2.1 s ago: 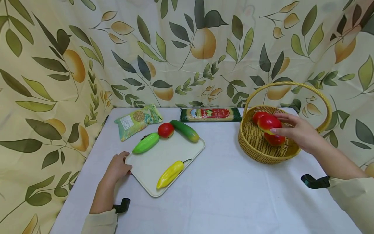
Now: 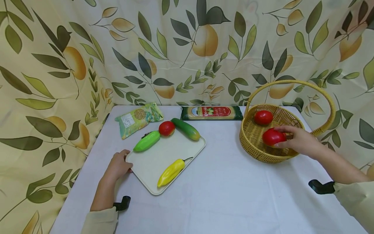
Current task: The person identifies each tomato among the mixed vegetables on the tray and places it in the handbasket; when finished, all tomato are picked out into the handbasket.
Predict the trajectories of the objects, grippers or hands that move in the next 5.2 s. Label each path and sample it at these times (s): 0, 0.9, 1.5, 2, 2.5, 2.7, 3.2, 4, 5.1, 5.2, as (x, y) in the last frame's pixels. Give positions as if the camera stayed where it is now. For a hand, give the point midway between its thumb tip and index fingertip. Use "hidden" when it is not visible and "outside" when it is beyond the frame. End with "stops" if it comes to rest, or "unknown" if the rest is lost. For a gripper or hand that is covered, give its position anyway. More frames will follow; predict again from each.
red oval tomato: (274, 138) (271, 146) (273, 148) stops
right hand: (280, 137) (281, 139) (279, 130) (272, 124) (262, 121) (258, 120) (249, 118) (233, 116) (216, 116) (214, 116)

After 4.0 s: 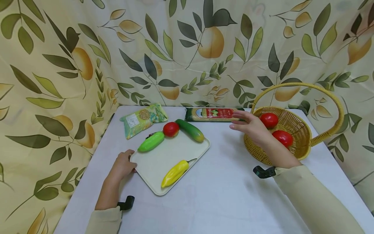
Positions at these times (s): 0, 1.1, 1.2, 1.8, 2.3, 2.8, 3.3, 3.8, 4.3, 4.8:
right hand: (238, 117) (221, 117) (219, 117) (210, 119) (203, 120) (194, 120) (187, 123) (181, 125) (176, 130) (174, 133)

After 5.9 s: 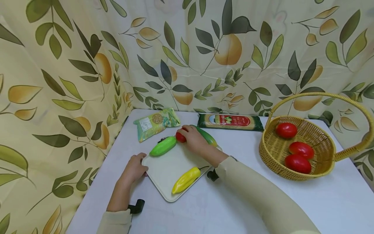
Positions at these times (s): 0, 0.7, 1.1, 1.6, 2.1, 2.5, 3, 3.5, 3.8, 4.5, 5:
red and yellow tomato with green stem: (182, 135) (182, 132) (183, 128) (186, 126) (193, 124) (197, 123) (205, 121) (213, 120) (219, 119) (235, 118) (244, 119)
right hand: (187, 137) (187, 132) (190, 127) (193, 125) (202, 122) (207, 120) (215, 118) (223, 117) (230, 116) (245, 115) (255, 116)

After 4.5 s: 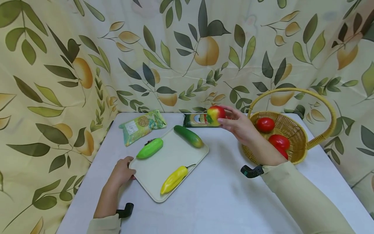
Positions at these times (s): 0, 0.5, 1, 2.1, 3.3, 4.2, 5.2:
red and yellow tomato with green stem: (216, 116) (224, 116) (229, 117) (237, 118) (247, 120) (256, 122) (258, 129)
right hand: (225, 112) (234, 113) (238, 112) (246, 114) (255, 117) (264, 120) (262, 128)

